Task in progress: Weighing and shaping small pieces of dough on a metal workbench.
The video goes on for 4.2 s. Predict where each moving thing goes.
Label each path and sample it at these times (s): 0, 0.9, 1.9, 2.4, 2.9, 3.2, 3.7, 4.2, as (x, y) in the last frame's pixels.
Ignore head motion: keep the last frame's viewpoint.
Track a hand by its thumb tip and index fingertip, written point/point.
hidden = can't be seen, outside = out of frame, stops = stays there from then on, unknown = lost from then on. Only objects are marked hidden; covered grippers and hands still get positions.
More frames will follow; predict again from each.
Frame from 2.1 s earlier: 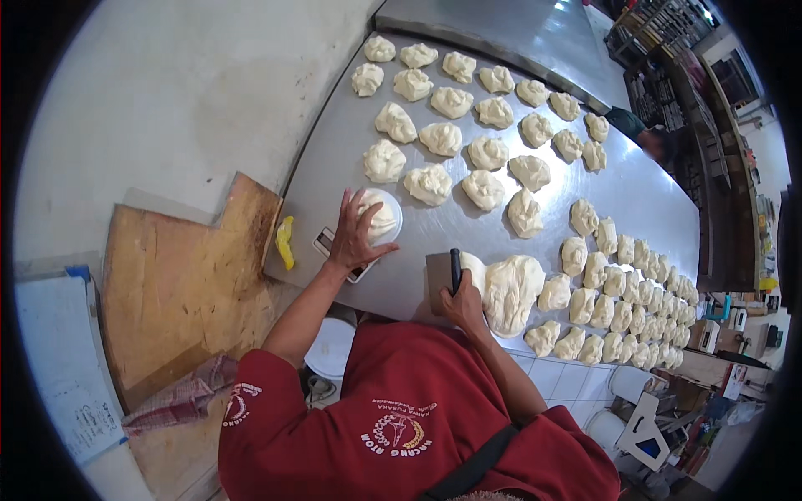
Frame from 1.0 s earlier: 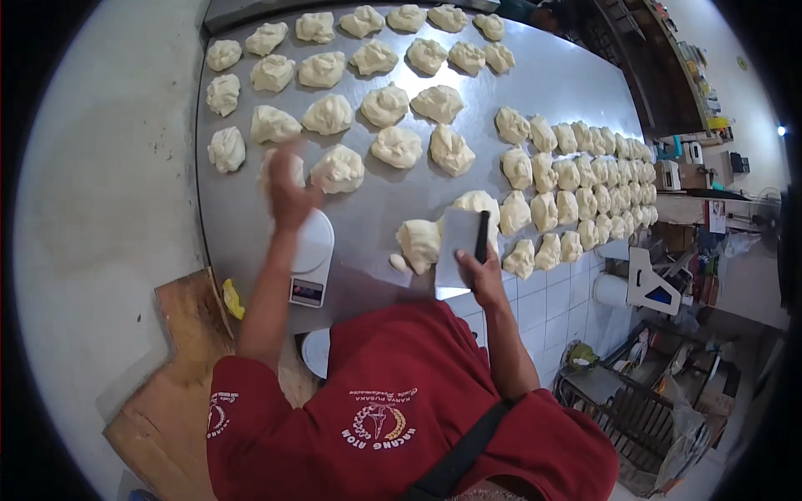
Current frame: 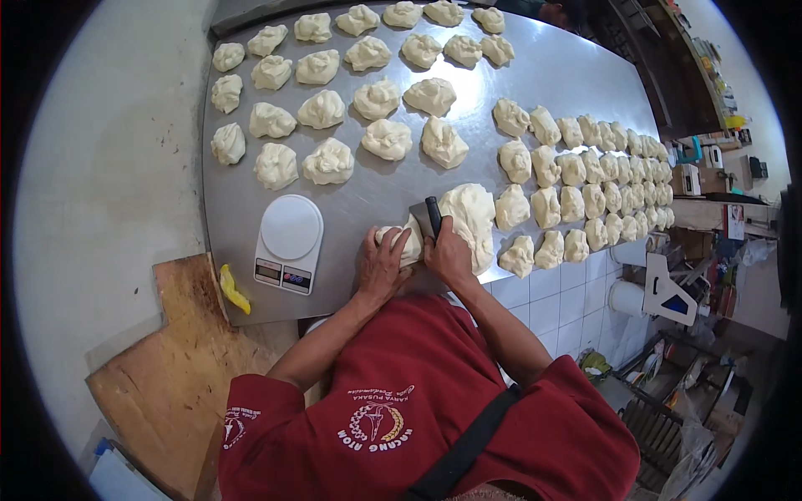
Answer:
metal dough scraper with black handle: (427, 218) (432, 227) (458, 238) (424, 237) (434, 235) (452, 233) (448, 233) (429, 235)
small dough portion: (399, 243) (289, 231) (289, 231) (289, 231) (289, 231) (289, 231) (289, 231) (288, 218)
left hand: (406, 266)/(408, 234) (392, 258)/(388, 242) (435, 257)/(427, 246) (386, 246)/(384, 235) (387, 244)/(384, 225) (427, 238)/(426, 231) (396, 239)/(391, 226) (304, 212)/(290, 207)
right hand: (429, 242)/(442, 232) (433, 235)/(435, 225) (465, 250)/(475, 235) (429, 247)/(440, 234) (433, 243)/(440, 233) (450, 241)/(456, 227) (448, 242)/(456, 231) (427, 242)/(437, 236)

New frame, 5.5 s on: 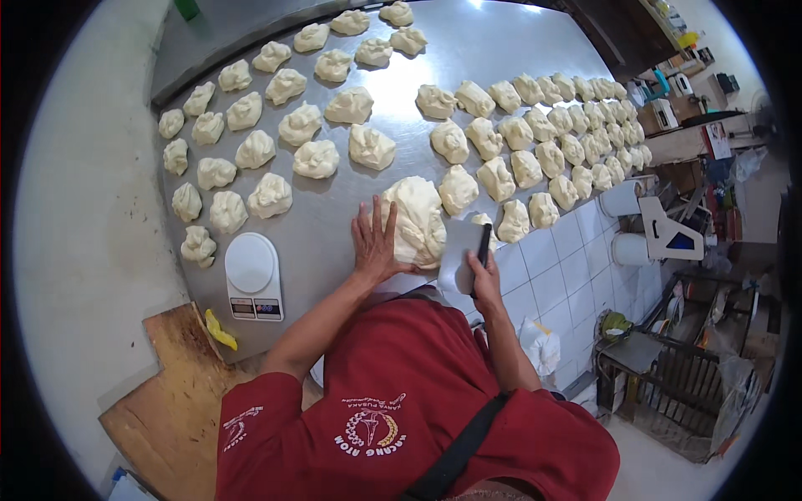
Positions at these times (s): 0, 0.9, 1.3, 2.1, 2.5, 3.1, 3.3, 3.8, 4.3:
metal dough scraper with black handle: (466, 253) (426, 219) (393, 225) (410, 178) (399, 214) (355, 244) (362, 245) (378, 242) (400, 227)
large dough mass: (415, 222) (368, 246) (350, 257) (348, 255) (348, 249) (363, 229) (361, 226) (338, 253) (343, 249)
left hand: (412, 260)/(393, 203) (356, 267)/(346, 226) (369, 297)/(345, 243) (348, 287)/(324, 247) (364, 267)/(335, 226) (361, 285)/(332, 246) (360, 283)/(329, 243) (368, 267)/(344, 229) (366, 276)/(340, 239)
right hand: (468, 255)/(466, 248) (431, 219)/(422, 214) (399, 227)/(395, 221) (407, 180)/(392, 184) (400, 218)/(400, 208) (365, 257)/(374, 243) (366, 257)/(373, 238) (376, 246)/(381, 229) (402, 229)/(410, 217)

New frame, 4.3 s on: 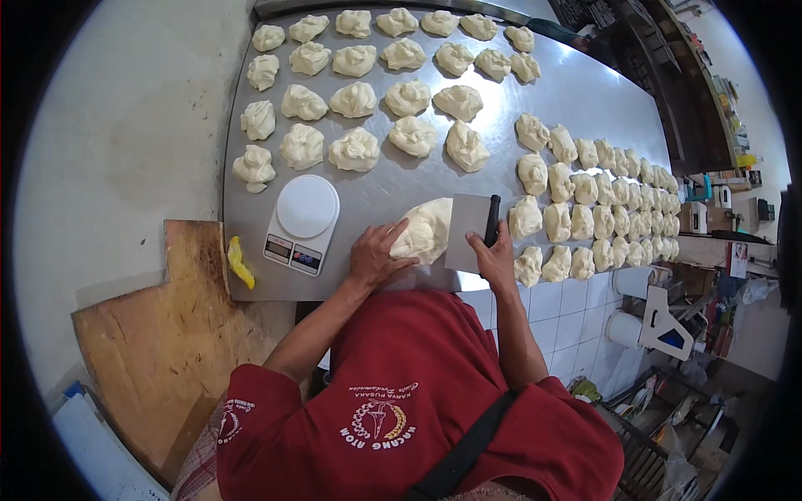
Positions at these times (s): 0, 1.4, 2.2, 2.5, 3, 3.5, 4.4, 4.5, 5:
metal dough scraper with black handle: (472, 232) (401, 228) (417, 238) (434, 242) (402, 248) (396, 250) (417, 250) (407, 247) (405, 253)
small dough portion: hidden (388, 247) (304, 207) stops
left hand: (417, 265)/(408, 220) (396, 264)/(387, 228) (361, 242)/(358, 221) (413, 262)/(404, 253) (400, 274)/(394, 269) (311, 214)/(308, 193) (394, 260)/(393, 257) (391, 263)/(389, 257) (327, 205)/(313, 185)
right hand: (475, 234)/(483, 227) (406, 247)/(416, 237) (415, 242)/(420, 231) (434, 247)/(438, 234) (419, 267)/(424, 248) (405, 261)/(407, 239) (418, 260)/(427, 246) (410, 264)/(421, 250) (406, 258)/(416, 243)

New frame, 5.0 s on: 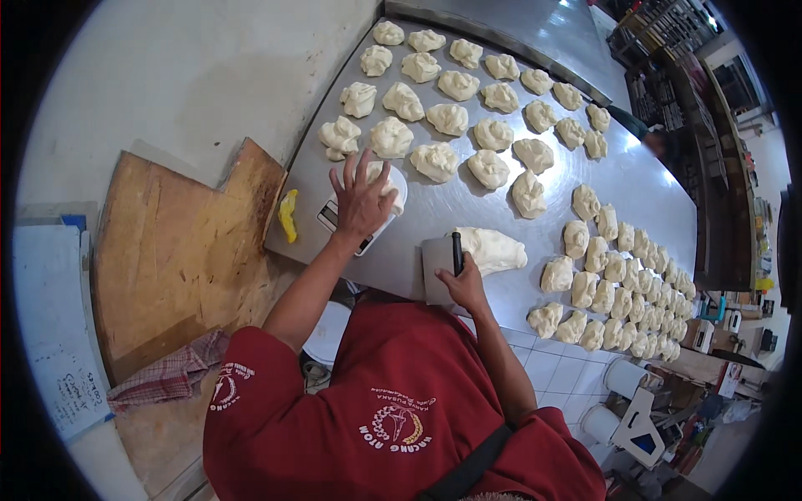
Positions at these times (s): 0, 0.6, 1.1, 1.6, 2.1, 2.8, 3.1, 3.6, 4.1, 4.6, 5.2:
metal dough scraper with black handle: (442, 267) (465, 268) (459, 260) (496, 261) (511, 271) (472, 240) (472, 239) (474, 251) (513, 248) (497, 260) (482, 261)
large dough mass: (489, 250) (489, 250) (489, 250) (489, 250) (505, 249) (516, 233) (520, 240) stops
small dough portion: (380, 188) (380, 188) (385, 185) (396, 173) (431, 207) stops
small dough portion: hidden hidden hidden hidden hidden (452, 258) (450, 261) (373, 194) (370, 189) (370, 189) (367, 182)
left hand: (395, 193)/(391, 170) (441, 264)/(435, 261) (397, 200)/(384, 170) (396, 166)/(398, 158) (470, 281)/(485, 232) (455, 279)/(458, 250) (453, 280)/(457, 255) (377, 201)/(384, 170) (461, 279)/(460, 267) (468, 280)/(462, 271) (381, 192)/(362, 159)
right hand: (442, 271)/(455, 261) (462, 269)/(471, 258) (457, 263)/(467, 253) (493, 261)/(499, 256) (509, 270)/(517, 267) (471, 260)/(485, 253) (470, 258)/(484, 252) (470, 257)/(485, 250) (513, 249)/(514, 243) (503, 259)/(504, 252) (487, 263)/(492, 260)

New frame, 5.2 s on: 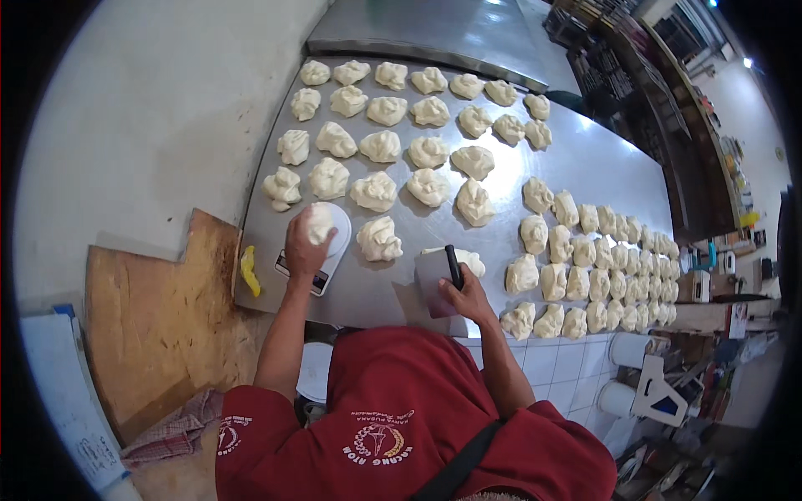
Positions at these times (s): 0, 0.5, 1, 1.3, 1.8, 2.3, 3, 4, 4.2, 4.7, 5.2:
metal dough scraper with black handle: (440, 279) (466, 280) (424, 274) (431, 281) (456, 279) (458, 289) (427, 282) (484, 282) (457, 291) (431, 286) (441, 289)
small dough portion: (318, 225) (402, 278) (409, 298) (394, 282) (314, 233) stops
left hand: (332, 232)/(308, 205) (404, 297)/(406, 272) (416, 310)/(422, 292) (399, 299)/(402, 281) (362, 263)/(364, 238) (417, 289)/(422, 279) (411, 290)/(410, 286) (422, 296)/(423, 288) (422, 298)/(421, 293) (410, 294)/(412, 289) (369, 262)/(367, 247)
right hand: (445, 280)/(450, 276) (466, 280)/(471, 276) (426, 295)/(438, 285) (432, 292)/(445, 282) (452, 287)/(456, 279) (457, 289)/(459, 281) (428, 301)/(440, 291) (481, 282)/(489, 277) (455, 297)/(463, 284) (430, 298)/(444, 290) (436, 292)/(445, 280)

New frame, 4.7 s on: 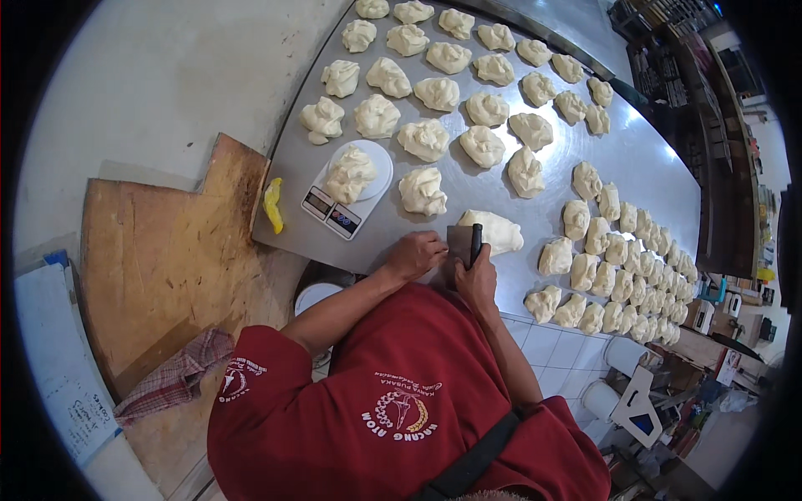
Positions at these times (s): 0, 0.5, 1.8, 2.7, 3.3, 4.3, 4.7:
metal dough scraper with black handle: (465, 250) (475, 257) (473, 257) (465, 250) (509, 248) (523, 275) (529, 272)
small dough portion: (350, 174) (350, 174) (350, 174) (350, 174) (359, 174) (442, 243) (440, 254)
left hand: (443, 255)/(445, 250) (408, 215)/(409, 198) (450, 258)/(447, 255) (439, 249)/(441, 243) (368, 188)/(359, 153) (434, 266)/(448, 223) (459, 254)/(506, 237)
right hand: (461, 263)/(477, 257) (471, 258)/(480, 247) (468, 264)/(483, 261) (458, 258)/(476, 257) (504, 248)/(513, 241) (523, 272)/(532, 270) unknown

